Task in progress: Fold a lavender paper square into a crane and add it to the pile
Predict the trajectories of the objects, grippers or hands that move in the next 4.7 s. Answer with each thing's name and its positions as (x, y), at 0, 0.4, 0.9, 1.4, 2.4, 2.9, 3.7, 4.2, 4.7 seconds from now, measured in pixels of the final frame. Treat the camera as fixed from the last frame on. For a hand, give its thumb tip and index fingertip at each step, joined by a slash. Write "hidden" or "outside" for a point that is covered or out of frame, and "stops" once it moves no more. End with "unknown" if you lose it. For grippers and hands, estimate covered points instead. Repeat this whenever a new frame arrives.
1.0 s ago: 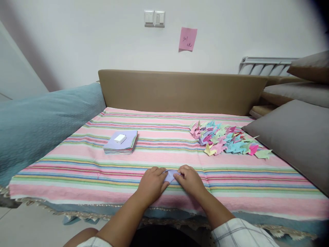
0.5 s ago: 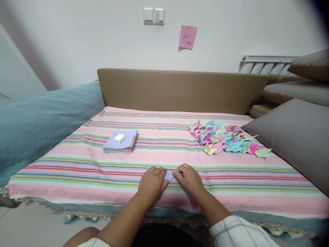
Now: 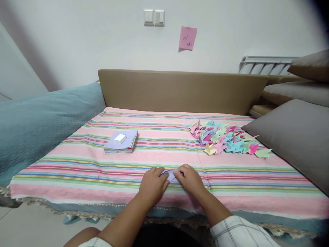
folded lavender paper: (169, 176) (170, 175) (170, 176) (169, 175) (165, 179) (164, 179) stops
left hand: (168, 181)/(169, 175) (168, 181)/(170, 173) (168, 181)/(171, 172) (166, 180)/(168, 169) (157, 177)/(160, 177) (158, 176)/(161, 177) (151, 179)/(153, 181) (151, 180)/(153, 180) (154, 179)/(161, 178)
right hand: (175, 171)/(176, 175) (176, 172)/(177, 174) (177, 172)/(173, 173) (177, 173)/(171, 172) (171, 177)/(163, 173) (171, 177)/(162, 172) (172, 177)/(163, 172) (169, 178)/(162, 174) (169, 178)/(162, 174)

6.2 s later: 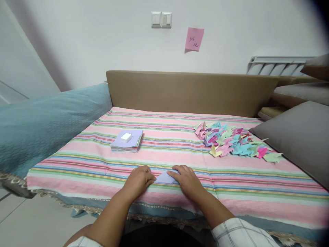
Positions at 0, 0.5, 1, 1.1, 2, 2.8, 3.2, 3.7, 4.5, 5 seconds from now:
left hand: (152, 180)/(156, 182) (158, 187)/(167, 177) (161, 189)/(168, 180) (159, 190)/(166, 180) (154, 183)/(157, 182) (150, 189)/(155, 184) (148, 194)/(154, 188) (152, 195)/(162, 183) (167, 202)/(170, 181) (169, 200)/(172, 181)
right hand: (177, 177)/(167, 172) (176, 177)/(167, 172) (176, 185)/(168, 183) (176, 186)/(169, 184) (170, 187)/(169, 184) (171, 185)/(170, 186) (171, 185)/(169, 186) (170, 185)/(170, 186) (172, 184)/(170, 185) (180, 173)/(177, 172)

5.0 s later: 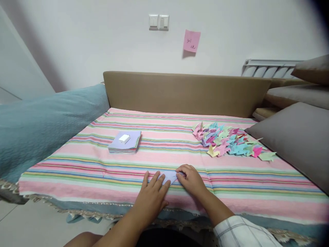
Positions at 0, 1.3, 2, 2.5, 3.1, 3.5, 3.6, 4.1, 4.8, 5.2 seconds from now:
right hand: (178, 174)/(176, 173) (178, 168)/(179, 174) (175, 169)/(178, 174) (177, 167)/(180, 174) (177, 167)/(179, 172) (177, 166)/(179, 172) (176, 167)/(180, 173) (182, 166)/(180, 166) (176, 184)/(169, 172) (176, 190)/(171, 180)

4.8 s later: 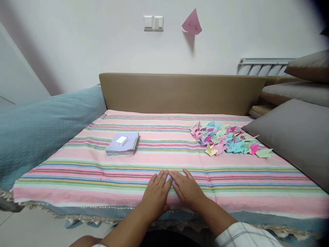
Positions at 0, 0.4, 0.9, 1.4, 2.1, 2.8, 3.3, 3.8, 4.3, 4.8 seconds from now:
folded lavender paper: (169, 178) (170, 177) (170, 177) (167, 179) (163, 178) (161, 180) (165, 178) (167, 179) (171, 175) (169, 174)
left hand: (167, 206)/(172, 178) (169, 207)/(173, 181) (169, 207)/(172, 184) (168, 206)/(172, 181) (154, 207)/(165, 184) (144, 183)/(145, 181) (160, 189)/(164, 183) (158, 174)/(160, 173) (172, 203)/(175, 180) (170, 204)/(175, 180)
right hand: (175, 184)/(168, 173) (175, 191)/(170, 181) (179, 184)/(175, 177) (171, 194)/(167, 176) (170, 195)/(166, 177) (170, 195)/(166, 178) (171, 190)/(167, 180) (175, 175)/(172, 173) (178, 172)/(176, 172) (174, 176)/(169, 172)

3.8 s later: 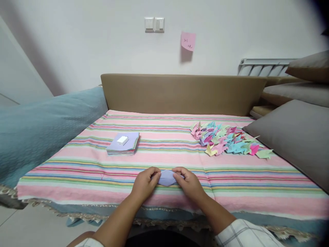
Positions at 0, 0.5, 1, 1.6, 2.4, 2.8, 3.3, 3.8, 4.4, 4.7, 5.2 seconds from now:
folded lavender paper: (167, 178) (171, 175) (169, 173) (171, 175) (174, 176) (175, 176) (176, 176) (174, 175) (176, 175) (172, 174) (167, 176)
left hand: (158, 173)/(160, 172) (171, 202)/(175, 180) (170, 203)/(175, 180) (171, 204)/(175, 180) (170, 204)/(175, 180) (168, 203)/(174, 180) (167, 203)/(174, 180) (167, 203)/(173, 179) (168, 203)/(174, 180) (168, 203)/(174, 179) (160, 202)/(170, 182)
right hand: (175, 174)/(172, 172) (177, 171)/(176, 172) (174, 176)/(169, 171) (176, 176)/(173, 173) (184, 179)/(179, 173) (182, 185)/(176, 178) (188, 180)/(184, 177) (179, 188)/(173, 181) (187, 177)/(187, 177) (178, 193)/(171, 179) (179, 196)/(172, 180)

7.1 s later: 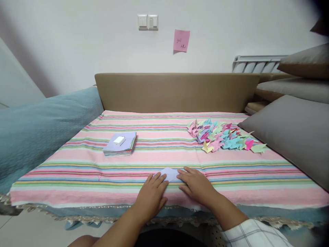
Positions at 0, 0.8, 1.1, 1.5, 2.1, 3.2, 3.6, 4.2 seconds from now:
left hand: (164, 198)/(170, 183) (166, 199)/(170, 183) (167, 198)/(171, 183) (167, 198)/(170, 183) (167, 197)/(170, 184) (168, 197)/(169, 183) (169, 197)/(170, 181) (165, 199)/(162, 178)
right hand: (181, 187)/(176, 177) (171, 178)/(167, 175) (170, 174)/(165, 169) (171, 176)/(167, 172) (170, 176)/(166, 170) (183, 174)/(177, 170) (171, 176)/(166, 170) (171, 176)/(166, 170)

